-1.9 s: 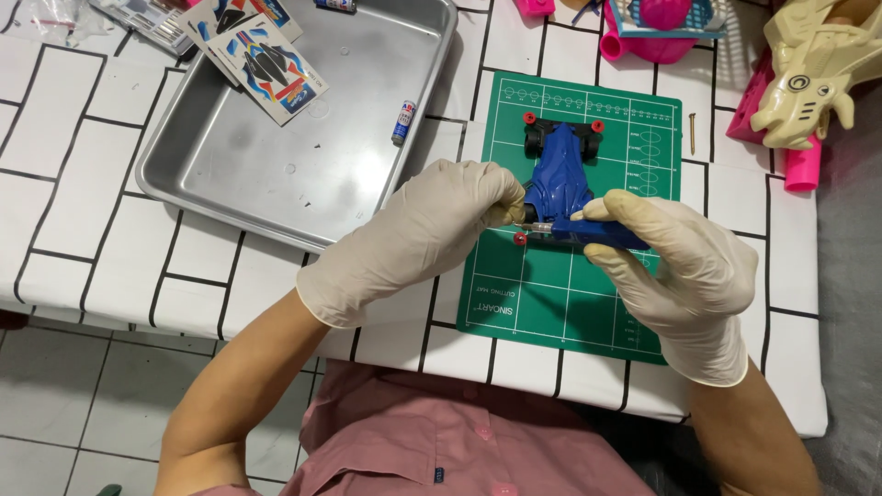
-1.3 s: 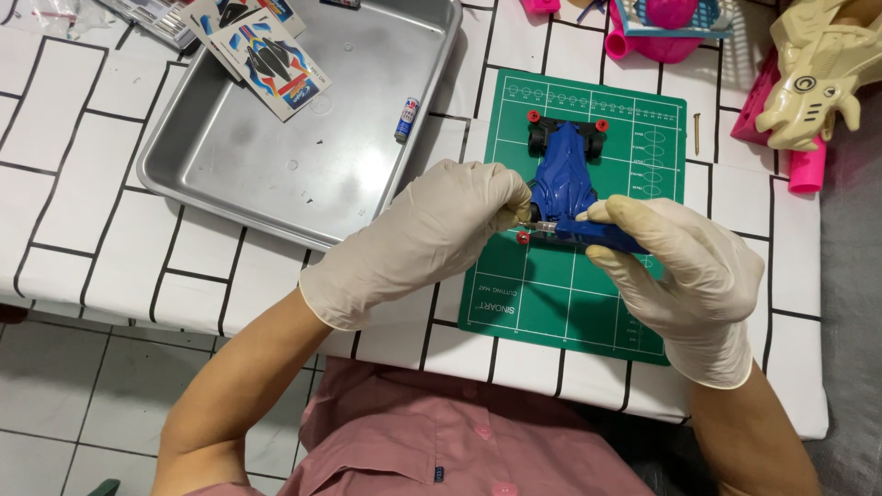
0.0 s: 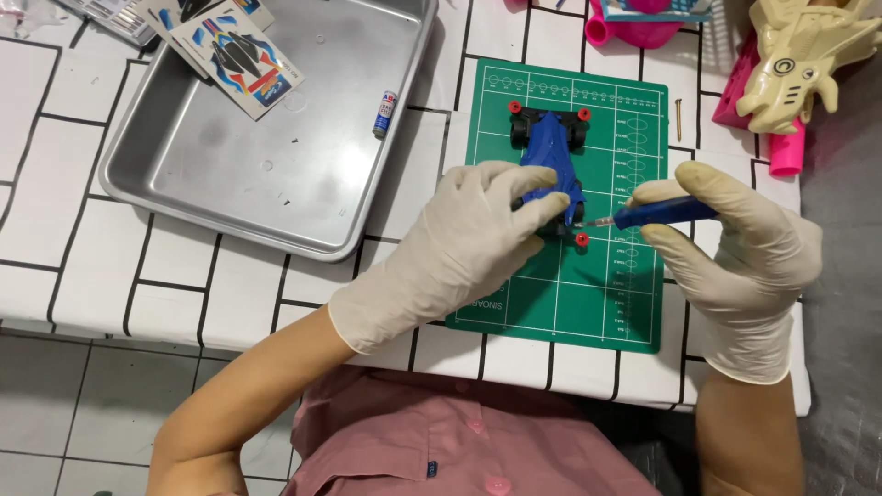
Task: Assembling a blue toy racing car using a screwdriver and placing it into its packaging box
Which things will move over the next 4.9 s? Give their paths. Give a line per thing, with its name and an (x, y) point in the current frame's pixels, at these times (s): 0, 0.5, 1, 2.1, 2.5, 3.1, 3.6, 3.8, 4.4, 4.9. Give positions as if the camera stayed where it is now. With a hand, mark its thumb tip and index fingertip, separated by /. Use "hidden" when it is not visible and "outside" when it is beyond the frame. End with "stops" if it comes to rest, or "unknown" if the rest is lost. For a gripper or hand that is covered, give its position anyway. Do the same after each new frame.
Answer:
blue-handled screwdriver: (652, 214) (635, 222) (627, 222) (625, 225) stops
left hand: (537, 241)/(564, 194) (569, 261)/(591, 208) (571, 249)/(590, 208) (584, 249)/(580, 235) (583, 244)/(584, 236) stops
right hand: (634, 220)/(690, 169) (621, 224)/(650, 181) (612, 223)/(636, 183) (610, 228)/(630, 192) (624, 223)/(630, 205) (624, 227)/(636, 205) (632, 232)/(634, 201) (616, 242)/(636, 203) (612, 242)/(630, 207) (623, 232)/(635, 203)

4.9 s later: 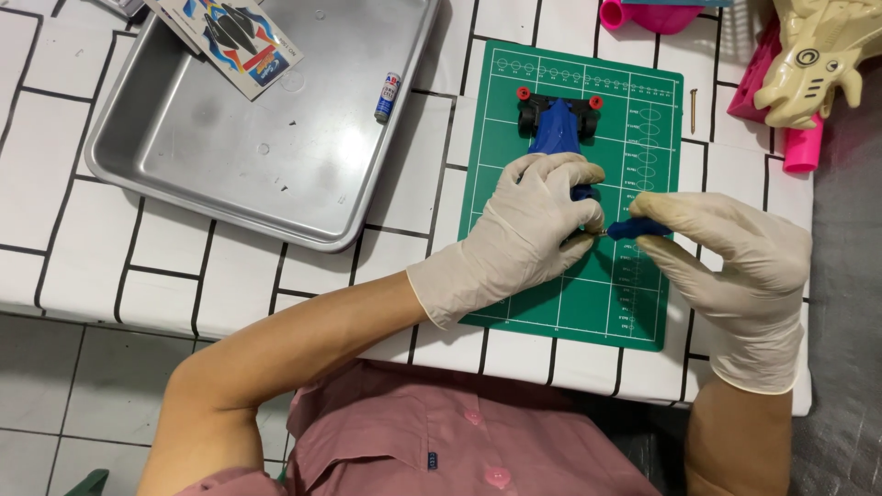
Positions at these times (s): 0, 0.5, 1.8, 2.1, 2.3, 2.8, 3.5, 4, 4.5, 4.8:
blue-handled screwdriver: (635, 227) (647, 224) (675, 219) (679, 217) (683, 214) (685, 148) (618, 184) (614, 184) (612, 190) (610, 191)
tiny dark screw: (284, 189) (284, 189) (284, 189) hidden hidden hidden (553, 187) stops
left hand: (588, 239)/(590, 233) (590, 237)/(591, 233) (272, 199)/(265, 188) (284, 196)/(277, 187) (292, 182)/(290, 168) (543, 163)/(545, 149) (523, 175)/(540, 182) (526, 185)/(529, 192) (535, 172)/(541, 175) (536, 174)/(539, 175)
right hand: (636, 229)/(651, 200) (635, 229)/(663, 192) (672, 207)/(710, 172) (675, 201)/(711, 170) (677, 203)/(720, 165) (703, 156)/(766, 81) (626, 192)/(665, 143) (623, 193)/(658, 147) (610, 191)/(650, 159) (609, 191)/(652, 163)

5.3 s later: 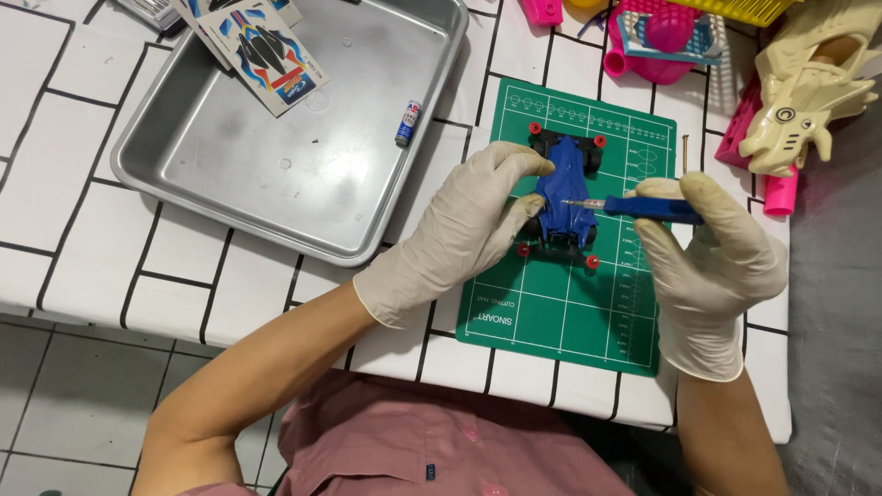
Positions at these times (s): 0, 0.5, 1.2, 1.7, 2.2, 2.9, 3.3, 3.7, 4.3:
blue-handled screwdriver: (638, 207) (585, 88) (565, 85) (559, 88) stops
tiny dark screw: (565, 203) (538, 130) (530, 124) (528, 125) (527, 125) hidden hidden hidden hidden
left hand: (539, 196)/(550, 167) (546, 213)/(553, 162) stops
right hand: (638, 213)/(690, 177) (584, 84)/(615, 24) (562, 87)/(575, 36) (554, 93)/(568, 43) (559, 89)/(568, 44) (574, 80)/(570, 47) (557, 87)/(564, 52) (570, 76)/(565, 47) (563, 86)/(558, 50)

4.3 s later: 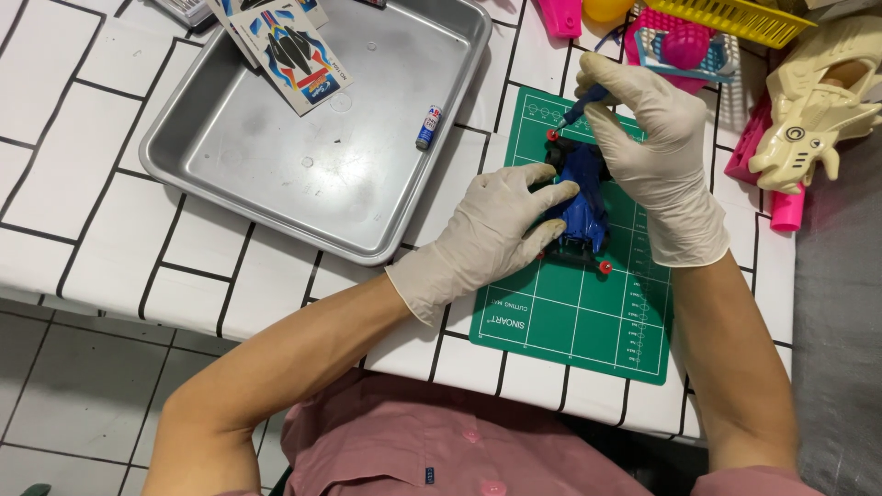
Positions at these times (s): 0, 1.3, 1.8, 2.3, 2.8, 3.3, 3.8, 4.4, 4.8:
blue-handled screwdriver: (583, 103) (588, 101) (649, 96) (730, 160) (734, 163) (730, 175) (675, 193) (664, 198) (661, 202)
tiny dark screw: (338, 141) (338, 141) (338, 141) hidden hidden hidden (599, 191) (592, 192) (592, 194)
left hand: (561, 225)/(575, 183) (562, 224)/(577, 182) (576, 225)/(598, 182) (335, 130)/(333, 110) (338, 143)/(339, 132) (495, 144)/(500, 132) (572, 186)/(594, 185) (568, 190)/(587, 185) (574, 192)/(588, 189)
right hand: (590, 96)/(589, 62) (583, 107)/(594, 48) (632, 96)/(674, 33) (719, 161)/(767, 123) (720, 162)/(767, 125) (723, 180)/(779, 133) (677, 203)/(712, 157) (663, 207)/(703, 160) (653, 215)/(699, 163)

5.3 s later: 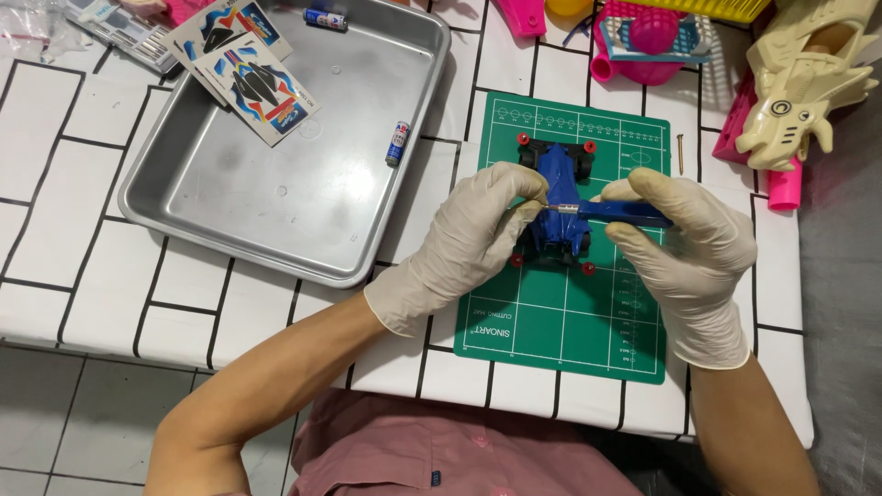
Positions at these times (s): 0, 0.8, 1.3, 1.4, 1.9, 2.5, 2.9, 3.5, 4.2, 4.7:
blue-handled screwdriver: (612, 211) (627, 206) (681, 135) (670, 124) (642, 118) (635, 121) (631, 120) (628, 120) (629, 127) (627, 127)
tiny dark screw: (542, 207) (549, 202) (605, 144) (600, 142) (584, 142) (582, 145) (581, 147) hidden hidden hidden
left hand: (522, 205)/(539, 203) (537, 205)/(548, 190) (562, 241)/(570, 196) (562, 249)/(567, 201) (563, 253)/(565, 202) (563, 254)/(563, 206) (562, 253)/(563, 209) (562, 255)/(562, 214) stops
right hand: (603, 224)/(643, 170) (617, 214)/(678, 156) (667, 133)/(742, 90) (657, 123)/(720, 91) (628, 120)/(683, 96) (622, 122)/(673, 99) (624, 120)/(664, 96) (644, 118)/(659, 77) (626, 123)/(658, 83) (637, 121)/(651, 77)

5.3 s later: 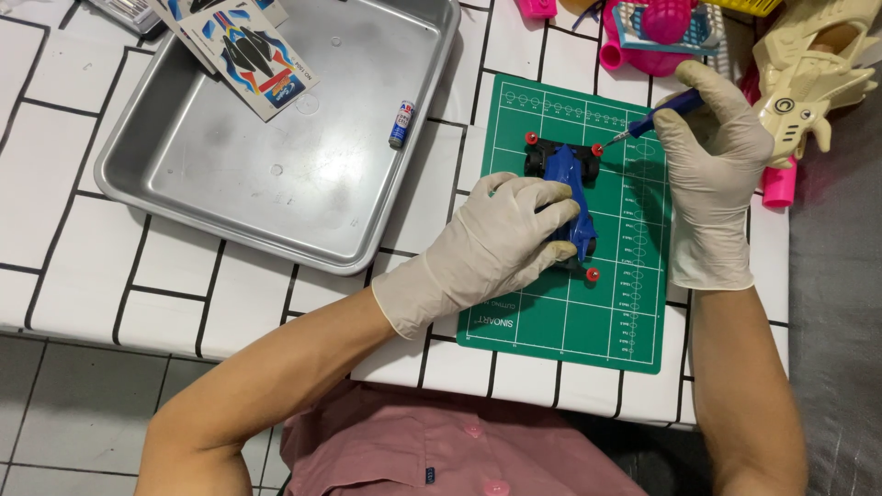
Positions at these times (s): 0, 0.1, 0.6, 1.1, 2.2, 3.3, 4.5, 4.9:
blue-handled screwdriver: (655, 117) (656, 116) (656, 116) (659, 123) (688, 176) (689, 220) (700, 196) (700, 196)
left hand: (576, 248)/(575, 212) (575, 249)/(575, 211) (575, 248)/(575, 212) (575, 248)/(575, 212) (572, 249)/(577, 211) (555, 218)/(534, 192) (555, 211)/(528, 199) (555, 209)/(526, 197)
right hand: (660, 106)/(685, 68) (668, 109)/(685, 59) (665, 106)/(692, 67) (669, 104)/(692, 70) (686, 143)/(725, 122) (683, 178)/(691, 176) (584, 240)/(586, 211) (583, 235)/(587, 207)

